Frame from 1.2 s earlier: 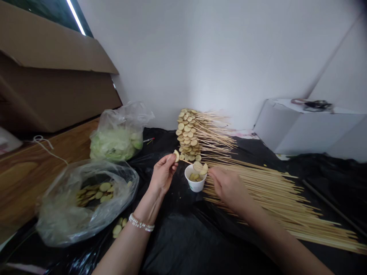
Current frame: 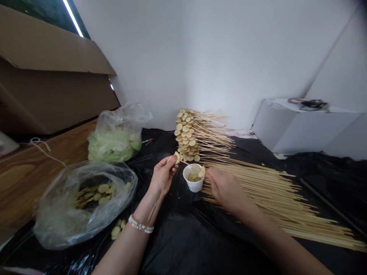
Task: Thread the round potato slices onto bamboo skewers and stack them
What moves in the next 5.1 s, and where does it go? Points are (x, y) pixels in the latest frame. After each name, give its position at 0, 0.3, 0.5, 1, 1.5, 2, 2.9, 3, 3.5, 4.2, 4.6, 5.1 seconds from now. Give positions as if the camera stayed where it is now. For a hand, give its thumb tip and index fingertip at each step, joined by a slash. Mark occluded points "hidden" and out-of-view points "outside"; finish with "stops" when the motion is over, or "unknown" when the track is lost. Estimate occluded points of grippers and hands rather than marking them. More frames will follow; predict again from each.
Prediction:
right hand: (211, 177)/(207, 181) (211, 176)/(207, 181) (211, 177)/(207, 181) (211, 176)/(207, 181) (210, 177)/(206, 182) (208, 176)/(206, 182) (207, 178)/(202, 181) (206, 178)/(201, 181) (207, 180)/(200, 182) (208, 181)/(200, 174) (204, 178)/(199, 183) (206, 180)/(198, 177)

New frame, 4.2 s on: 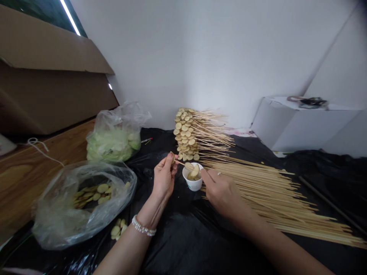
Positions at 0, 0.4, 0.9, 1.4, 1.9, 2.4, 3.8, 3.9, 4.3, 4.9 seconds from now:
pale yellow potato slice: (173, 157) (173, 157) (172, 157) (171, 157) (171, 157) (180, 157) (185, 157) (185, 158) (184, 160) (184, 161)
left hand: (174, 154)/(178, 157) (174, 154)/(179, 156) (173, 154)/(177, 157) (174, 154)/(177, 157) (174, 154)/(178, 158) (178, 154)/(185, 160) (173, 158)/(173, 156) (172, 157)/(171, 156) (168, 155)/(168, 153) (169, 155)/(169, 152)
right hand: (207, 180)/(199, 173) (204, 177)/(198, 182) (205, 178)/(197, 176) (205, 180)/(197, 178) (205, 180)/(197, 178) (201, 174)/(195, 173) (207, 173)/(202, 174) (207, 173)/(202, 175) (206, 174)/(201, 177) (206, 176)/(203, 179)

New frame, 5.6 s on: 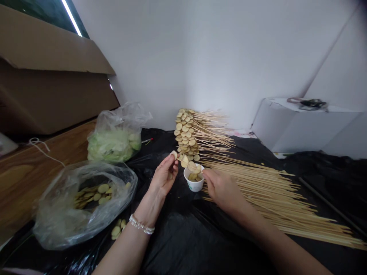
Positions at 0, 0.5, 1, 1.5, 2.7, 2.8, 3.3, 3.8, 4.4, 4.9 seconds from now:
small potato slice: (174, 154) (177, 156) (168, 154) (169, 153) (173, 155) (173, 155) (162, 153) (169, 155) (172, 157) (173, 157)
left hand: (174, 157)/(174, 154) (177, 158)/(175, 157) (167, 156)/(167, 155) (169, 156)/(168, 155) (175, 156)/(172, 157) (175, 156)/(172, 157) (163, 154)/(162, 155) (171, 155)/(170, 151) stops

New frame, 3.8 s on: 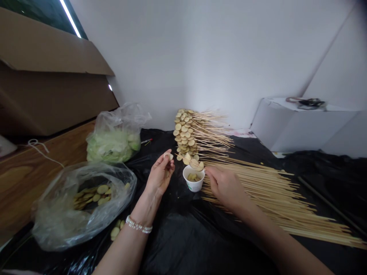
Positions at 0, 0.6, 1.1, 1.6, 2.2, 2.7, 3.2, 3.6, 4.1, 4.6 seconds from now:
small potato slice: (169, 156) (171, 158) (172, 158) (173, 157) (175, 158) (176, 159) stops
left hand: (170, 156)/(169, 151) (170, 157)/(169, 153) (170, 158)/(171, 153) (173, 157)/(172, 153) (176, 158)/(174, 154) (179, 159)/(175, 155) (176, 159)/(174, 153) (181, 161)/(178, 160) (184, 163)/(181, 167) (185, 163)/(181, 167)

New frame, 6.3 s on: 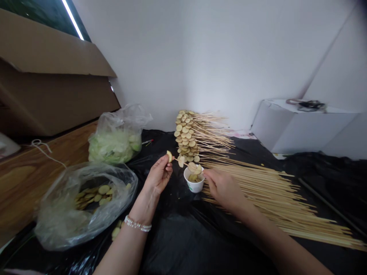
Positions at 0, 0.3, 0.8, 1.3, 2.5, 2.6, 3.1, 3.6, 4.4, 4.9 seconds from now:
small potato slice: (169, 156) (168, 154) (168, 154) (169, 154) (172, 155) (172, 155) (173, 155) (173, 155) (168, 153) (155, 160)
left hand: (169, 157)/(169, 156) (167, 157)/(167, 155) (168, 157)/(167, 155) (170, 156)/(168, 155) (174, 157)/(171, 157) (174, 158)/(171, 157) (175, 158)/(172, 157) (176, 158)/(173, 157) (165, 155)/(163, 155) (158, 160)/(157, 161)

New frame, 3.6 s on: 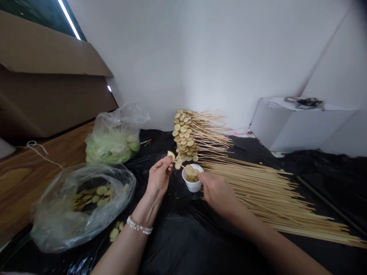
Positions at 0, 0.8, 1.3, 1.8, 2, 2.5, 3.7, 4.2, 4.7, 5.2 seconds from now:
bamboo skewer with potato slices: (192, 172) (190, 169) (196, 163) (198, 162) (199, 161) (193, 166) stops
pale yellow potato slice: (178, 163) (176, 161) (184, 157) (187, 155) (188, 154) (181, 160) (183, 156) (183, 156) (181, 159) (181, 160)
small potato slice: (171, 155) (165, 153) (153, 160) hidden hidden hidden hidden hidden hidden hidden
round potato slice: hidden hidden hidden hidden hidden hidden (187, 169) (171, 153) stops
left hand: (174, 158)/(171, 157) (163, 155)/(161, 155) (155, 160)/(155, 162) (159, 186)/(161, 181) (184, 172)/(189, 168) (190, 187)/(199, 181) (182, 169)/(186, 168) (171, 155)/(170, 152) stops
right hand: (205, 180)/(200, 183) (206, 181)/(197, 176) (209, 173)/(204, 173) (212, 171)/(205, 170) (211, 171)/(205, 170) (203, 174)/(198, 174) (201, 172)/(197, 171) (204, 170)/(200, 170) stops

